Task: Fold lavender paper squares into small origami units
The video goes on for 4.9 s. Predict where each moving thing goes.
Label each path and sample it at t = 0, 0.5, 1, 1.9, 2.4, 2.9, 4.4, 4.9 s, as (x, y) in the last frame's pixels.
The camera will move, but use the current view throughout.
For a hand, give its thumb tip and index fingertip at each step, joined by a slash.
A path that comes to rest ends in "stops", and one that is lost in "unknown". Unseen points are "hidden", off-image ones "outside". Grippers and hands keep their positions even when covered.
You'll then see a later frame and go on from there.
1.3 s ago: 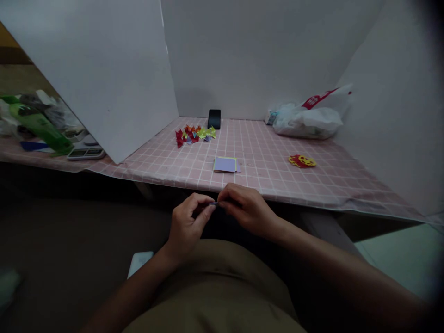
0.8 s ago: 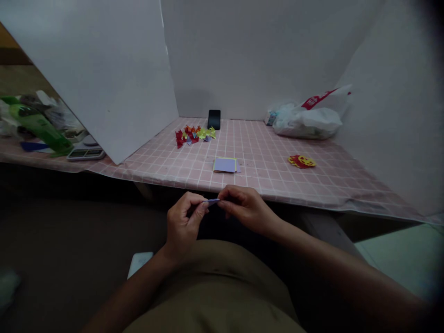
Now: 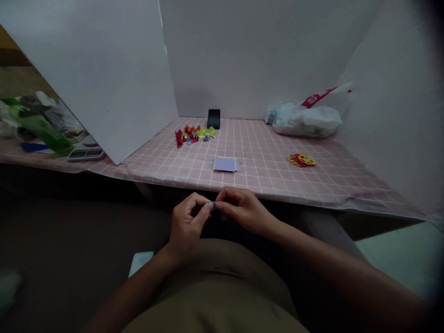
folded lavender paper: (214, 203) (216, 207) (216, 201) (215, 211) (214, 201) (212, 205) (228, 159) (229, 170)
left hand: (211, 204)/(211, 212) (215, 204)/(216, 201) (211, 201)/(210, 202) (215, 207)/(213, 212) (212, 202)/(210, 208) (213, 199)/(209, 202) (230, 157)/(227, 170) (234, 168)/(235, 178)
right hand: (214, 205)/(218, 209) (219, 203)/(222, 209) (222, 197)/(224, 204) (219, 206)/(221, 213) (213, 207)/(215, 210) (213, 208)/(216, 214) (229, 157)/(233, 169) (229, 160)/(234, 175)

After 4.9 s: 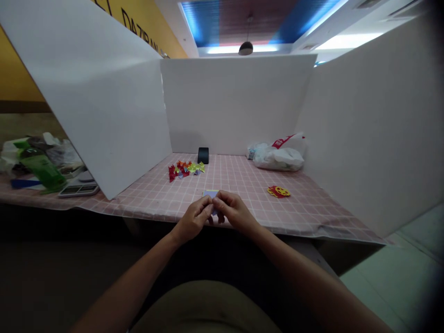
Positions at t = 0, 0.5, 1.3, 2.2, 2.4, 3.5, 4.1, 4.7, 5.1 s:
folded lavender paper: (213, 205) (211, 209) (203, 214) (211, 230) (210, 218) (203, 217) (201, 220) (205, 228) (207, 227)
left hand: (217, 204)/(219, 212) (212, 210)/(210, 219) (201, 206)/(201, 220) (212, 222)/(214, 231) (214, 225)/(215, 235) (203, 218)/(202, 219) (198, 221)/(199, 222) (197, 232)/(207, 230) (201, 228)/(209, 228)
right hand: (213, 197)/(218, 209) (211, 200)/(216, 217) (201, 218)/(207, 228) (207, 213)/(217, 226) (207, 211)/(218, 225) (206, 214)/(208, 216) (203, 220)/(201, 225) (205, 226)/(203, 232) (203, 220)/(207, 226)

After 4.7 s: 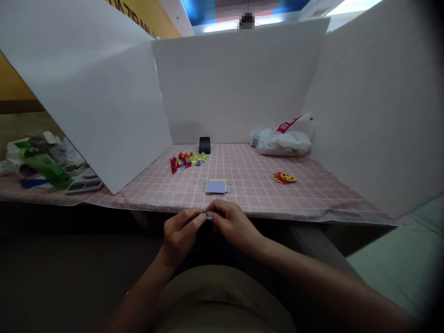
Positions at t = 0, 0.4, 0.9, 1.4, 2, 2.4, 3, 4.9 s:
right hand: (208, 215)/(207, 220) (206, 209)/(211, 215) (206, 209)/(209, 214) (208, 213)/(208, 213) (206, 211)/(208, 213) (206, 212)/(208, 215) (207, 211)/(208, 217) (185, 250)/(180, 227)

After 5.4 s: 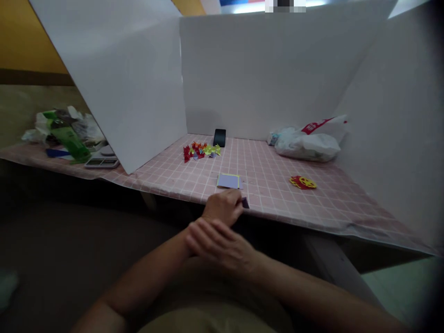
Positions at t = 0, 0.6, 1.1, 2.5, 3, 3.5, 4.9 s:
folded lavender paper: (245, 203) (226, 207) (227, 206) (230, 203) (227, 208) (227, 212) (229, 222)
left hand: (240, 203)/(241, 205) (222, 210)/(224, 213) (224, 211)/(227, 216) (220, 208)/(226, 211) (222, 206)/(218, 205) (226, 208)/(224, 207) (228, 210)/(227, 216)
right hand: (204, 255)/(187, 244) (228, 211)/(227, 214) (229, 211)/(229, 214) (231, 204)/(235, 206) (232, 218)/(236, 219) (228, 218)/(234, 229) (229, 213)/(232, 219)

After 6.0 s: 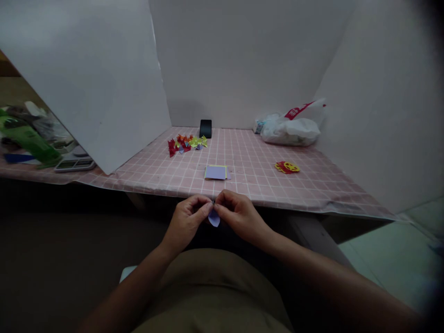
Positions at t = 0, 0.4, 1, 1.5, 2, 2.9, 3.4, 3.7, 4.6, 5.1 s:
folded lavender paper: (214, 216) (214, 217) (216, 223) (212, 218) (213, 215) (210, 205) (211, 206) (212, 208) stops
left hand: (214, 204)/(214, 209) (213, 204)/(213, 209) (219, 212)/(218, 217) (210, 205)/(209, 211) (208, 206)/(207, 209) (214, 208)/(209, 204) (216, 210)/(213, 206) (217, 210)/(213, 206) stops

